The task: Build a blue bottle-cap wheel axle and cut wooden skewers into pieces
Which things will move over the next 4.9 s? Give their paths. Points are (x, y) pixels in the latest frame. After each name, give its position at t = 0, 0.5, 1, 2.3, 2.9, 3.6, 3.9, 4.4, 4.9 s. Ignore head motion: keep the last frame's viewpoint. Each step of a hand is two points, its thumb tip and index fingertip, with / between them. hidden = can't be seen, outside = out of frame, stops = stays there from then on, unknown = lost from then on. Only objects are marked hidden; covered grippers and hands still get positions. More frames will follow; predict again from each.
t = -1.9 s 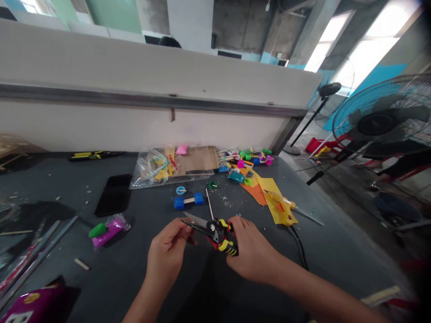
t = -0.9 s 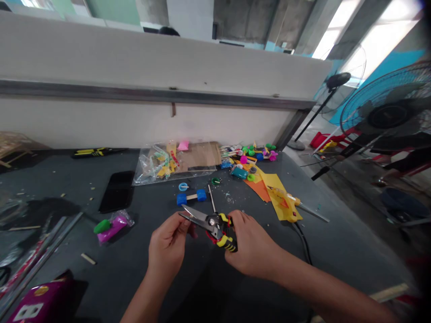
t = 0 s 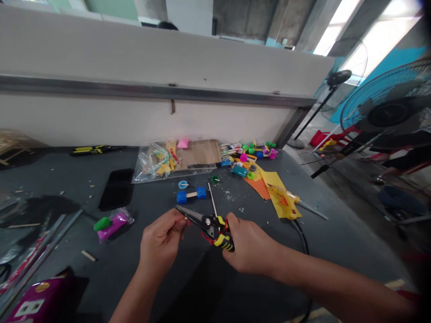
yellow and black shears: (214, 228) (216, 224) (214, 221) (218, 215) (213, 221) (216, 221) (213, 224) (214, 221) (214, 227)
left hand: (183, 219)/(187, 231) (184, 217)/(186, 218) (185, 221)/(185, 224) (184, 218)/(183, 215) (186, 221)/(185, 225) (185, 218)/(182, 219) (184, 219)/(181, 223) (185, 218)/(183, 221) (183, 218)/(183, 217)
right hand: (228, 247)/(228, 231) (232, 241)/(231, 225) (227, 239)/(227, 217) (230, 234)/(231, 218) (226, 236)/(228, 217) (231, 238)/(231, 223) (227, 239)/(227, 222) (227, 233)/(230, 221) (223, 246)/(227, 231)

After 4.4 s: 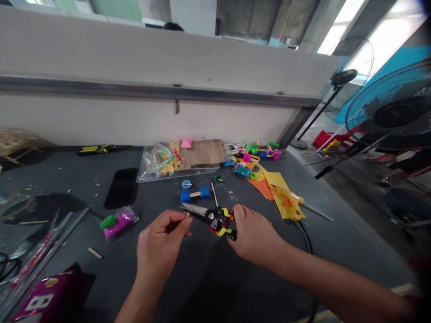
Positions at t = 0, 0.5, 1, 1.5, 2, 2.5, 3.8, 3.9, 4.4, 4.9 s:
yellow and black shears: (218, 221) (218, 227) (215, 228) (215, 230) (215, 230) (212, 232) (211, 234) (211, 234) (217, 227) (209, 234)
short wooden skewer piece: (187, 216) (187, 214) (186, 216) (185, 218) (184, 216) (182, 217) (179, 221) (179, 221) (181, 215) (178, 216)
left hand: (190, 217)/(187, 220) (188, 217)/(188, 216) (185, 219)/(185, 223) (184, 221)/(185, 222) (182, 219)/(187, 218) (180, 220)/(183, 222) (176, 223)/(184, 225) (176, 223)/(183, 226) (180, 217)/(187, 215) (177, 218)/(185, 213)
right hand: (231, 233)/(234, 221) (227, 246)/(231, 231) (227, 248)/(228, 230) (226, 251)/(228, 235) (224, 257)/(226, 238) (223, 256)/(225, 235) (222, 259)/(224, 237) (223, 259)/(225, 237) (217, 252)/(220, 236) (217, 259)/(220, 237)

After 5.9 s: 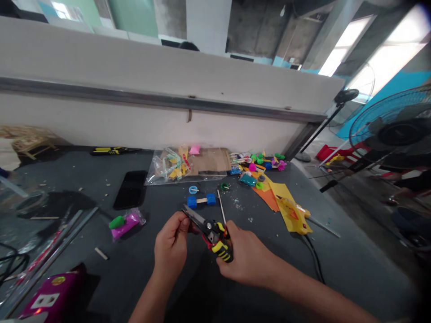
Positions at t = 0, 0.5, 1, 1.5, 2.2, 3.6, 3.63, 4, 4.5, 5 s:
yellow and black shears: (215, 236) (207, 237) (209, 234) (205, 235) (203, 236) (253, 212) (254, 212) (243, 209) (252, 214) (252, 214)
short wooden skewer piece: (187, 219) (183, 224) (183, 219) (183, 222) (181, 222) (169, 212) (169, 212) (180, 209) (185, 212) (207, 220)
long wooden skewer: (223, 213) (223, 213) (223, 213) (223, 213) (223, 213) (223, 213) (223, 213) (223, 213) (232, 214) (229, 210)
left hand: (188, 219)/(194, 227) (181, 224)/(188, 231) (182, 221)/(189, 222) (180, 223)/(185, 225) (179, 224)/(184, 226) (177, 215)/(172, 209) (177, 215)/(172, 209) (184, 216)/(184, 215) (190, 216)/(191, 221) (208, 225)/(210, 233)
right hand: (222, 259)/(225, 240) (219, 262)/(222, 241) (221, 257)/(221, 244) (219, 259)/(222, 241) (220, 259)/(220, 244) (255, 223)/(264, 217) (255, 223)/(265, 217) (241, 214)/(247, 210) (231, 215)/(232, 218) (231, 208)/(234, 207)

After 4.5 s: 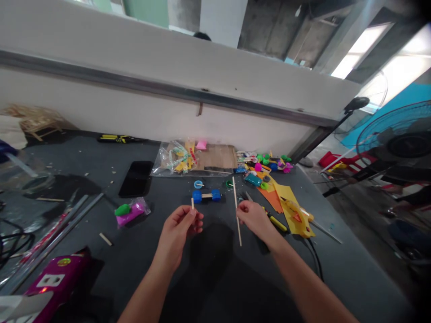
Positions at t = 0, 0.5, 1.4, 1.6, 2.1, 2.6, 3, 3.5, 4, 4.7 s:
yellow and black shears: (265, 217) (265, 217) (265, 217) (265, 217) (265, 217) (265, 217) (265, 217) (265, 217) (265, 217) (256, 222)
short wooden skewer piece: (193, 205) (214, 214) (221, 223) (222, 222) (222, 222) (223, 223) (221, 224) hidden hidden hidden
long wooden skewer: (237, 211) (246, 202) (243, 199) (246, 200) (245, 195) (248, 196) (247, 197) (248, 198) (240, 198) (223, 194)
left hand: (198, 209)/(199, 214) (215, 219)/(216, 227) (221, 223)/(221, 232) (223, 226)/(225, 227) (224, 228)/(223, 234) (226, 228)/(226, 238) (221, 230)/(219, 243) (223, 227)/(228, 220) (217, 228)/(225, 229) (205, 217)/(208, 216)
right hand: (236, 212)/(237, 214) (239, 204)/(241, 203) (223, 216)/(222, 217) (227, 211)/(225, 215) (224, 216)/(221, 217) (226, 215)/(224, 216) (225, 217)/(221, 216) (221, 222)/(220, 221) (219, 219)/(218, 219) (264, 241)/(263, 221)

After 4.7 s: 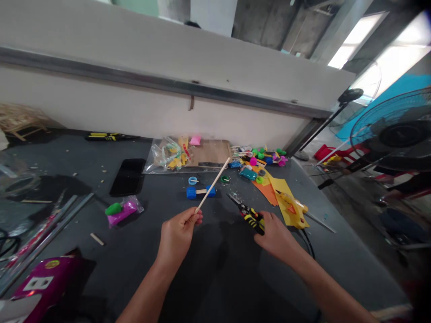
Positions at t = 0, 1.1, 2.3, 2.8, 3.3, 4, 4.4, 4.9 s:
yellow and black shears: (249, 215) (219, 236) stops
long wooden skewer: (211, 188) (216, 187) (217, 191) (215, 196) stops
left hand: (198, 213)/(201, 212) (187, 217)/(199, 212) (192, 212)/(196, 211) (190, 213)/(194, 215) (193, 211)/(191, 222) (192, 210)/(194, 214) (191, 211)/(193, 215) (192, 211)/(193, 219)
right hand: (258, 234)/(257, 214) (231, 264)/(220, 244) (229, 261)/(221, 247) unknown

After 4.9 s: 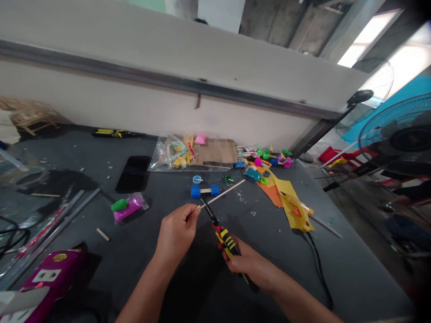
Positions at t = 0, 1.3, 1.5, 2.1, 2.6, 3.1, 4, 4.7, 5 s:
yellow and black shears: (224, 237) (225, 238) (226, 238) (225, 239) (227, 239) (229, 240) (229, 240) (251, 219) (261, 218)
long wooden skewer: (221, 195) (223, 200) (224, 200) (222, 202) (222, 205) (225, 204) (226, 206) (261, 185) (261, 185)
left hand: (197, 211)/(198, 218) (202, 212)/(204, 217) (202, 212)/(203, 219) (200, 213)/(201, 223) (202, 214)/(203, 224) (203, 216)/(208, 220) (205, 217)/(208, 226) (203, 206)/(206, 213) (210, 209)/(212, 215)
right hand: (233, 268)/(223, 252) (234, 271)/(226, 256) (233, 272)/(227, 256) (234, 270)/(225, 256) (233, 265)/(225, 254) (234, 265)/(224, 254) (233, 266)/(230, 254) (261, 235)/(254, 209) (225, 215)/(219, 206)

